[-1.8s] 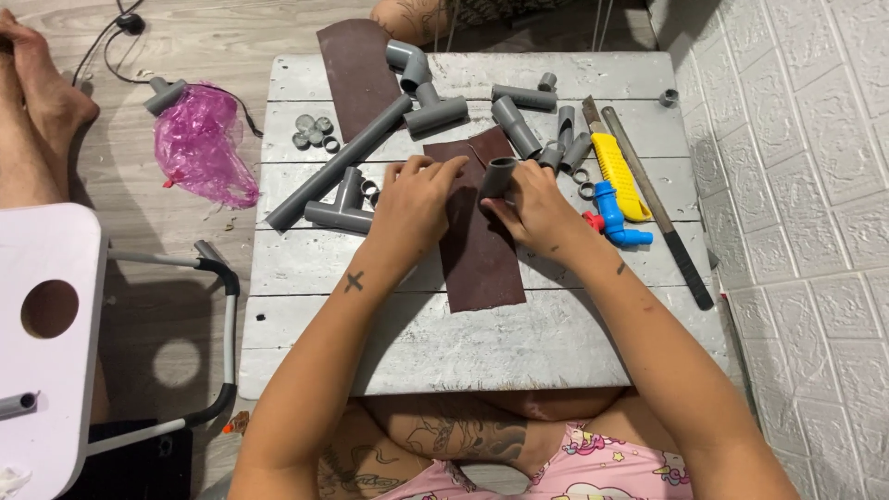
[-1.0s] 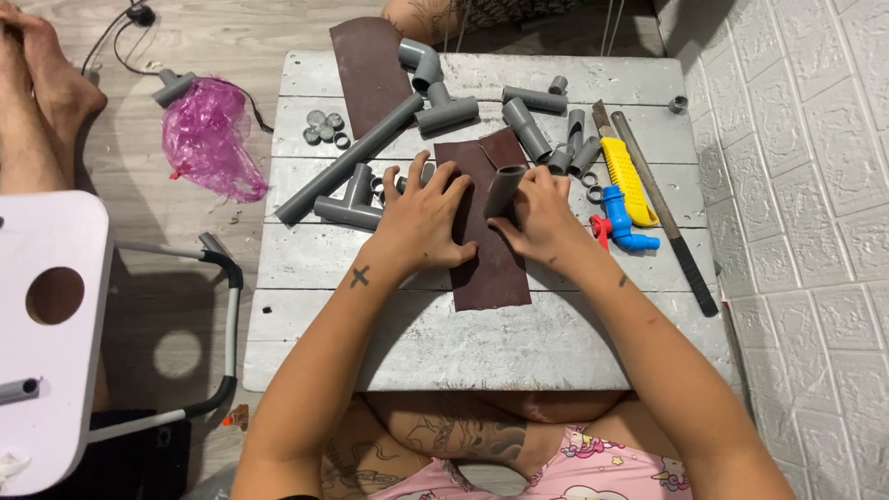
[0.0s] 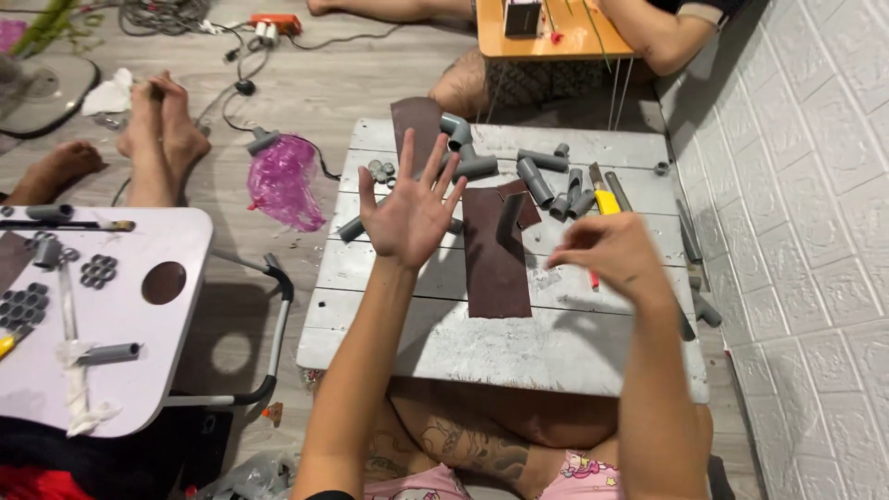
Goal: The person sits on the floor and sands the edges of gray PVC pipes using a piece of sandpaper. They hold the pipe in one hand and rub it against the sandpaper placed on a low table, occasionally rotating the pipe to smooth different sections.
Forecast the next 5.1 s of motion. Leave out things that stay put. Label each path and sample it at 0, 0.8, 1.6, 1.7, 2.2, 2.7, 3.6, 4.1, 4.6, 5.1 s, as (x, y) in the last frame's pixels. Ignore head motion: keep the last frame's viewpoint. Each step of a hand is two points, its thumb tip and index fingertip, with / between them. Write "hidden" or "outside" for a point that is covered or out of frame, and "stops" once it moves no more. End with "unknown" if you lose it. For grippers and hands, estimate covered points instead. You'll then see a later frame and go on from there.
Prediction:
left hand: (358, 167)/(411, 127) (442, 279)/(427, 201) (441, 273)/(433, 238) (438, 264)/(429, 229) (425, 217)/(430, 184) (477, 280)/(483, 218) (479, 283)/(478, 214) (480, 283)/(479, 215) (492, 297)/(481, 211) (492, 297)/(479, 209)
right hand: (542, 258)/(557, 254) (441, 196)/(381, 198) (642, 206)/(619, 158) (586, 211)/(595, 161) (485, 252)/(496, 225) (501, 249)/(505, 233) (509, 255)/(519, 242) (498, 260)/(508, 243) (502, 246)/(511, 228) (509, 257)/(519, 238)

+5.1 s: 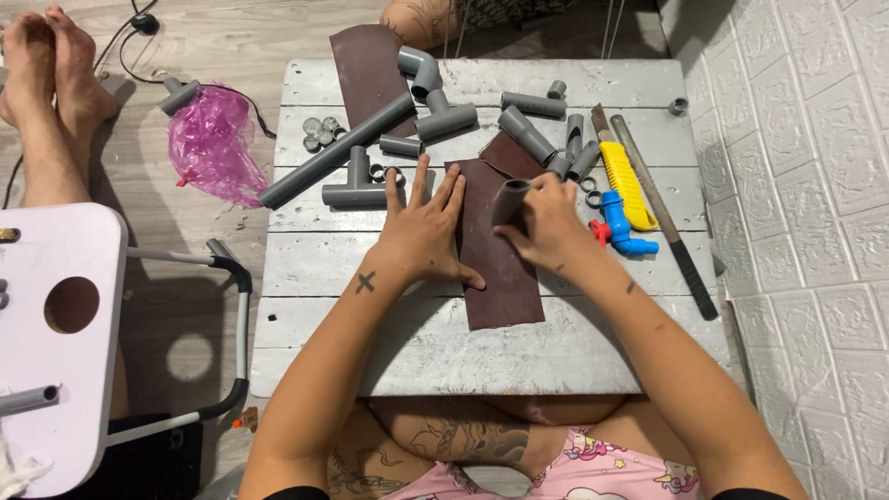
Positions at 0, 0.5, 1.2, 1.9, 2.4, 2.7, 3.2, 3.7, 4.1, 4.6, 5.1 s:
gray PVC pipe with angled tip: (508, 203) (497, 187) (494, 199) (504, 205) (513, 188) (514, 191) (512, 193) (505, 184) (507, 179) (514, 188) (501, 157)
left hand: (484, 287)/(460, 179) (481, 288)/(460, 180) (481, 289)/(462, 180) (478, 290)/(462, 179) (475, 293)/(464, 181) (474, 299)/(465, 185) (475, 299)/(464, 186) (475, 299)/(464, 185) (475, 299)/(463, 185) (476, 299)/(464, 185) (431, 172)/(439, 143)
right hand: (500, 232)/(510, 207) (492, 216)/(501, 191) (489, 227)/(505, 210) (497, 235)/(507, 210) (502, 218)/(517, 198) (507, 225)/(519, 200) (503, 222)/(517, 204) (498, 212)/(510, 191) (496, 212)/(508, 190) (504, 219)/(519, 196) (513, 196)/(518, 161)

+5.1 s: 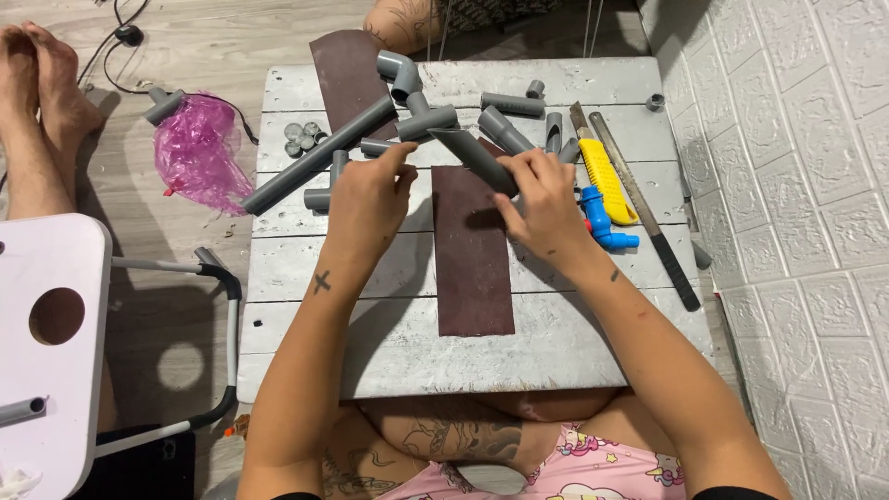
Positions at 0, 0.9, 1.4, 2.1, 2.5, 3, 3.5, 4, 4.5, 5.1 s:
gray PVC pipe with angled tip: (476, 158) (438, 163) (441, 171) (440, 167) (435, 174) (490, 152) (485, 186) (477, 181) (484, 181) (474, 200)
small brown sandpaper piece: (493, 150) (494, 161) (483, 161) (472, 158) (484, 151) stops
left hand: (409, 176)/(415, 147) (443, 176)/(451, 139) (461, 180)/(452, 146) (460, 176)/(456, 149) (454, 180)/(446, 143) (489, 211)/(494, 194) (447, 237)/(456, 183) (452, 248)/(452, 184) (452, 247)/(452, 184) (452, 245)/(445, 180)
right hand: (493, 197)/(496, 161) (500, 190)/(507, 171) (492, 180)/(504, 185) (487, 209)/(480, 156) (474, 197)/(481, 138) (505, 187)/(507, 149) (473, 211)/(484, 198) (468, 211)/(476, 189) (479, 213)/(483, 198) (467, 231)/(475, 207)

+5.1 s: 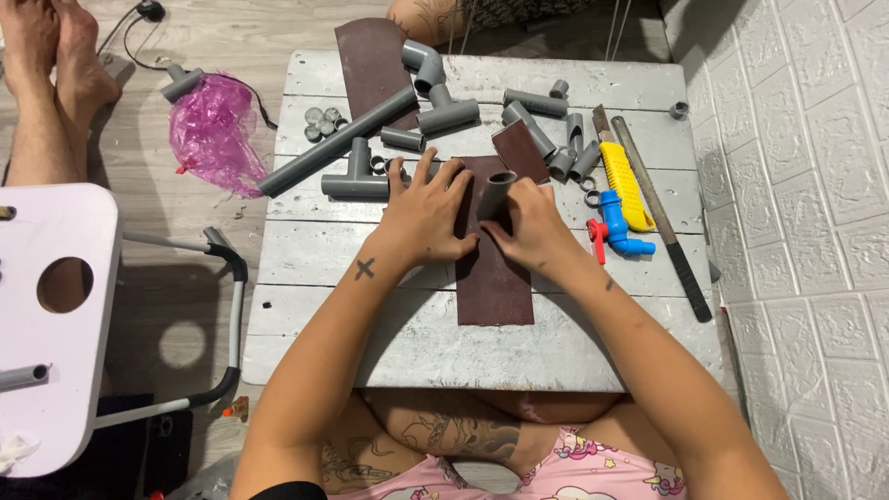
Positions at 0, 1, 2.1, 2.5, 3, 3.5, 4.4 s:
gray PVC pipe with angled tip: (495, 196) (512, 180) (515, 185) (508, 200) (516, 176) (505, 187) (503, 177)
right hand: (485, 227)/(495, 204) (499, 210)/(506, 195) (501, 214)/(511, 195) (495, 227)/(503, 208) (502, 205)/(511, 188) (496, 213)/(506, 197) (491, 208)/(505, 186)

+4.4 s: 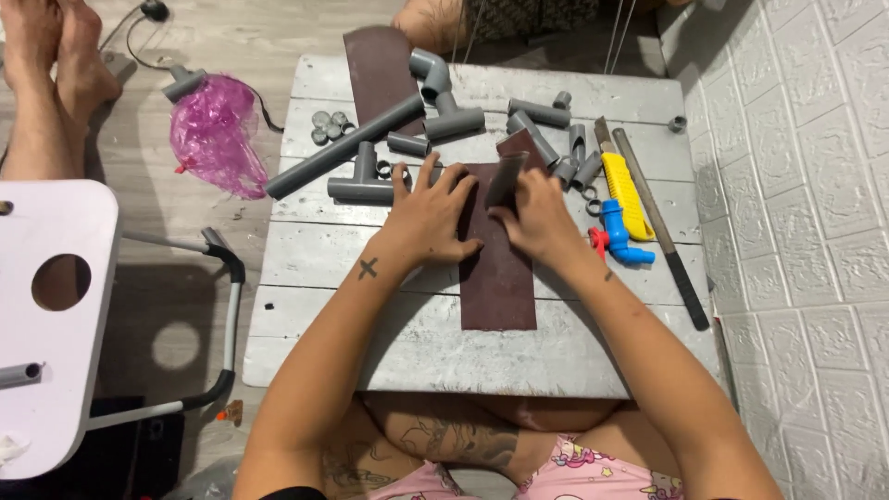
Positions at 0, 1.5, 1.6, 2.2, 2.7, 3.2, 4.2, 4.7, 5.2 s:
gray PVC pipe with angled tip: (506, 181) (506, 194) (511, 176) (558, 226) (561, 224) (561, 224) (543, 221) (509, 231) (516, 234)
long brown sandpaper sheet: (496, 249) (498, 249) (498, 250) (493, 244) (493, 244) (493, 244) (496, 279) (500, 296) (500, 290)
left hand: (472, 246)/(471, 179) (473, 246)/(471, 179) (474, 247)/(473, 180) (355, 176)/(432, 129) (342, 199)/(410, 138) (317, 206)/(401, 148) (484, 297)/(475, 252) (486, 311)/(471, 265) (486, 306)/(469, 261)
right hand: (491, 212)/(505, 191) (491, 226)/(504, 205) (495, 202)/(507, 183) (536, 236)/(558, 219) (552, 265)/(568, 266) (390, 219)/(383, 162) (520, 243)/(547, 226) (496, 255)/(505, 242) (500, 255)/(512, 245)

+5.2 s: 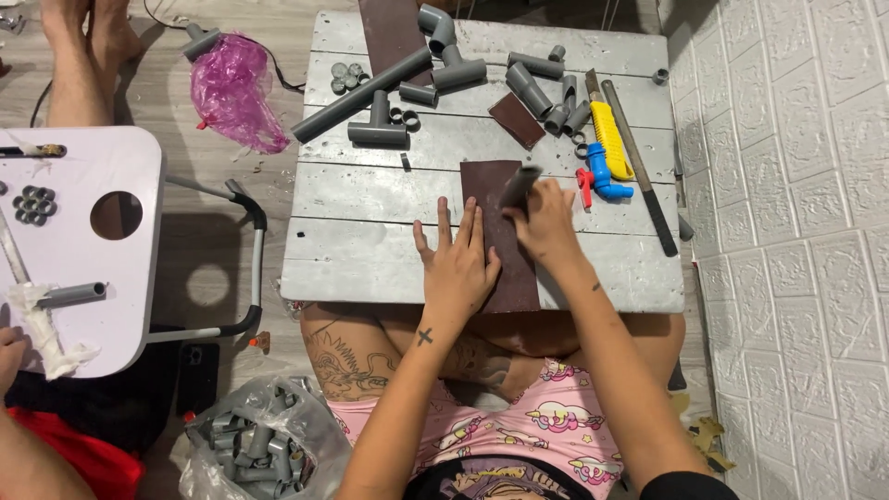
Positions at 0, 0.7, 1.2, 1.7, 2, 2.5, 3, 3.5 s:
gray PVC pipe with angled tip: (518, 189) (512, 182) (510, 194) (516, 187) (524, 194) (555, 212) (516, 196) (520, 205)
right hand: (503, 207)/(514, 197) (493, 203)/(506, 187) (496, 213)/(503, 196) (497, 207)/(509, 192) (503, 213)/(521, 199) (523, 229)/(536, 210) (497, 216)/(517, 198) (506, 220)/(515, 213)

